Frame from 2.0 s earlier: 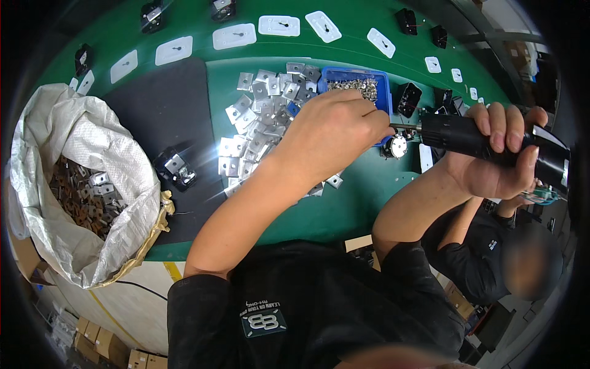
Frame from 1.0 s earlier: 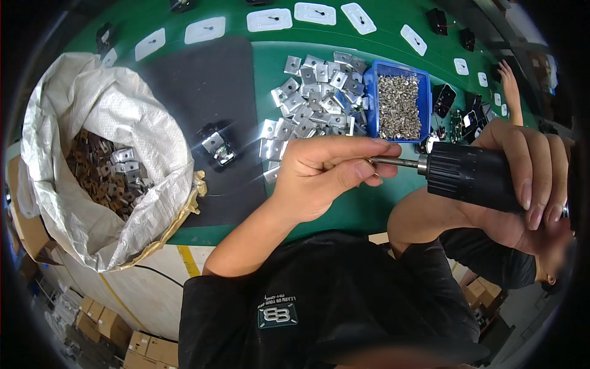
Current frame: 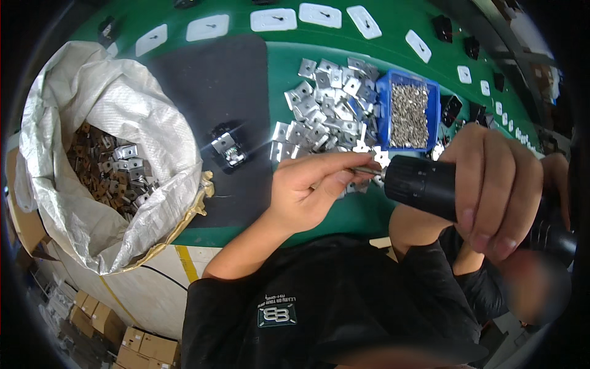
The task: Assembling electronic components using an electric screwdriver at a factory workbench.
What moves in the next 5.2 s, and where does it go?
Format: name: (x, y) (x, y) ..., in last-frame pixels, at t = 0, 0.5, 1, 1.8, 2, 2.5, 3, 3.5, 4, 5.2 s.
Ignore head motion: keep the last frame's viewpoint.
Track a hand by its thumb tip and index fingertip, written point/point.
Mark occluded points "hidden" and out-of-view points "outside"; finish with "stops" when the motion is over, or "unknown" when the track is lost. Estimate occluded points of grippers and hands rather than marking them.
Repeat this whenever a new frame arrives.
black electric screwdriver: (470, 196) (467, 192) (458, 185) (421, 182) (331, 155) (205, 142) (208, 139) (240, 128) (301, 84) (289, 97)
black plastic component housing: (228, 148) (228, 148) (228, 148) (228, 148) (228, 148) (225, 155) (226, 154) (218, 157) (216, 159) (213, 160)
small silver screw: (351, 168) (351, 174) (344, 173) hidden hidden hidden hidden hidden (218, 144) (211, 149)
left hand: (349, 172)/(366, 154) (352, 178)/(360, 158) (349, 181)/(358, 154) (287, 202)/(258, 145) (245, 181)/(217, 125) (247, 177)/(221, 129) (248, 172)/(228, 123) (246, 164)/(221, 118) (245, 167)/(220, 121) (245, 167)/(221, 123)
right hand: (496, 295)/(563, 233) (516, 265)/(545, 207) (515, 268)/(512, 231) (483, 266)/(530, 149) (396, 273)/(428, 107) (220, 188)/(182, 77) (219, 176)/(202, 106) (233, 125)/(237, 58) (323, 63)/outside (316, 81)/(297, 12)

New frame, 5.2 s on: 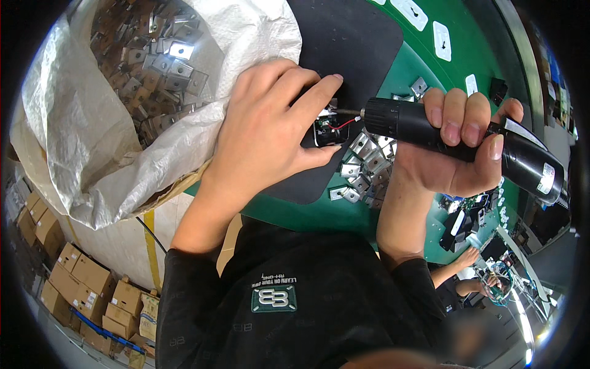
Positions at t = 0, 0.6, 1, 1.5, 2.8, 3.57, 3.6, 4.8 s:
black electric screwdriver: (464, 137) (462, 136) (464, 147) (509, 136) (517, 121) (532, 154) (532, 159) (544, 226)
black plastic component housing: (328, 125) (328, 124) (328, 124) (322, 115) (460, 31) stops
black plastic component housing: hidden hidden hidden hidden (531, 127) hidden hidden (478, 56)
small silver metal bracket: hidden hidden hidden hidden (427, 107) (451, 87) (456, 85) (472, 49)
right hand: (497, 153)/(517, 105) (496, 152)/(521, 101) (454, 145)/(500, 109) (506, 127)/(518, 67) (512, 122)/(509, 102) (531, 152)/(533, 132) (533, 155)/(537, 135) (542, 228)/(558, 193)

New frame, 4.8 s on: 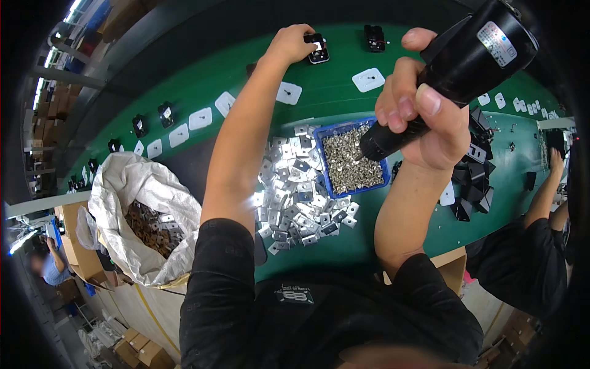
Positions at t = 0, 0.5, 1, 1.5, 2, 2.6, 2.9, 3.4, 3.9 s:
black electric screwdriver: (442, 85) (404, 117) (407, 150) (449, 207) (457, 243) (343, 245) (221, 218) (210, 192) (213, 188)
black plastic component housing: (316, 48) (230, 185) (229, 202) (229, 202) (229, 202) (229, 202) (229, 202) (233, 198) (235, 198)
small silver metal bracket: (316, 46) (276, 108) (229, 200) (229, 200) (229, 200) (229, 200) (229, 200) (232, 200) (235, 201)
small silver screw: hidden hidden hidden (342, 201) (306, 241) (286, 225) (211, 217) hidden hidden
left hand: (314, 47)/(311, 32) (231, 178)/(225, 166) (308, 184)/(302, 170) (336, 207)/(341, 193) (305, 250)/(309, 232) (269, 236)/(230, 200) (248, 220)/(218, 183) (254, 217)/(230, 181) (252, 210)/(239, 188)
right hand: (429, 98)/(401, 30) (454, 92)/(401, 25) (480, 162)/(433, 52) (525, 274)/(533, 234) (513, 316)/(505, 295) (350, 348)/(373, 312) (213, 256)/(180, 205) (208, 206)/(186, 161) (210, 198)/(197, 154)

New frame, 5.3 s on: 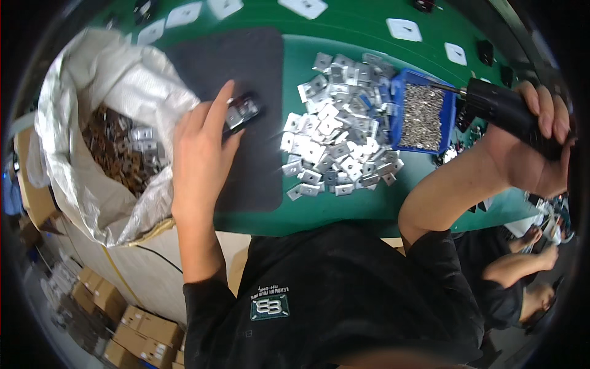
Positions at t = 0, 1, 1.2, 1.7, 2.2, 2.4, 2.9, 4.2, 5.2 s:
black electric screwdriver: (521, 117) (549, 156) (550, 150) (554, 162) (556, 160) (557, 160) (565, 151) (536, 83) (504, 81)
black plastic component housing: (242, 113) outside outside stops
black plastic component housing: (423, 4) (423, 4) (423, 4) (423, 4) (423, 4) (423, 4) (423, 4) (276, 107) (236, 126)
small silver metal bracket: (234, 116) outside outside outside outside hidden hidden hidden hidden
small silver metal bracket: hidden hidden hidden hidden (357, 59) (408, 0) outside hidden hidden
left hand: (231, 136)/(230, 97) outside (314, 1)/outside (319, 78)/(334, 70) (329, 57)/(336, 46) outside outside (265, 87)/(256, 58) (237, 126)/(228, 107)

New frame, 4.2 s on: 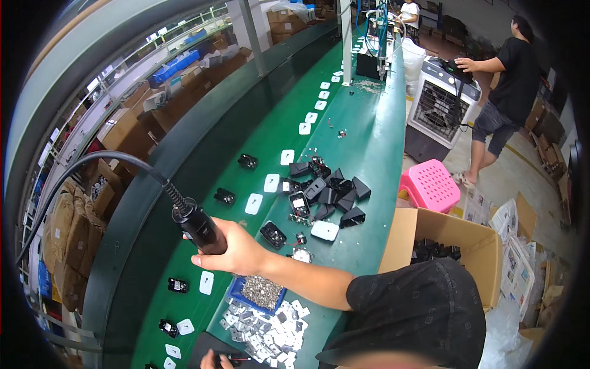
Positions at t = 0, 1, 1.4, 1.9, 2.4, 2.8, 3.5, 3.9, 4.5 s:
black electric screwdriver: (205, 233) (218, 250) (211, 252) (217, 252) (214, 262) (214, 256) (219, 251) (225, 259) (230, 269)
black plastic component housing: (226, 360) (246, 368) hidden hidden hidden (242, 365) stops
left hand: (221, 355)/(208, 351) (249, 368)/(239, 365) (249, 365)/(241, 361) (244, 360)/(231, 355) (247, 326)/(227, 316) (255, 303)/(250, 306) (257, 298)/(254, 303) (256, 313)/(255, 314) (253, 324)/(251, 326)
right hand: (196, 261)/(190, 236) (208, 275)/(201, 253) (204, 280)/(196, 258) (208, 284)/(200, 261) (208, 297)/(194, 270) (210, 295)/(194, 267) (213, 290)/(197, 259) (217, 305)/(199, 273) (218, 316)/(201, 285)

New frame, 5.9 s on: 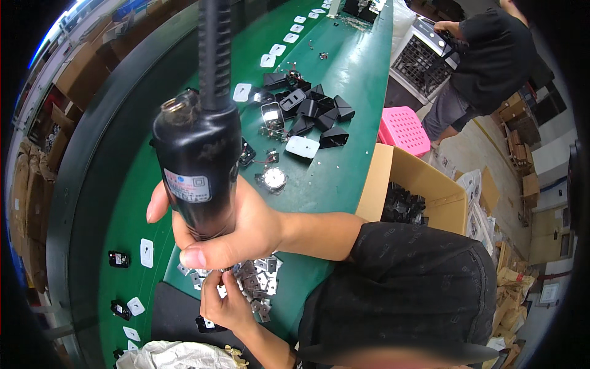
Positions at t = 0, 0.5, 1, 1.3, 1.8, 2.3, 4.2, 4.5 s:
black electric screwdriver: (203, 184) (212, 176) (217, 246) (223, 246) (185, 299) (170, 326) (156, 185) (153, 181)
black plastic component housing: (209, 323) (209, 323) (209, 323) (209, 323) (209, 323) (211, 321) (128, 243) (126, 243)
small silver metal bracket: (209, 323) (209, 323) (209, 323) (209, 323) (209, 323) (204, 318) (125, 243) (125, 242)
small silver screw: hidden hidden (231, 268) (228, 269) (197, 327) (182, 345) hidden hidden
left hand: (221, 268)/(219, 273) (228, 271)/(221, 272) (237, 266)/(223, 269) (232, 270)/(219, 274) (238, 319)/(192, 319) (231, 316)/(192, 310) (144, 242)/(116, 236) (150, 256)/(125, 252)
right hand: (187, 266)/(156, 214) (186, 252)/(153, 201) (247, 241)/(171, 189) (246, 242)/(182, 194) (188, 303)/(138, 276) (173, 329)/(134, 307) (145, 211)/(136, 174) (154, 220)/(152, 200)

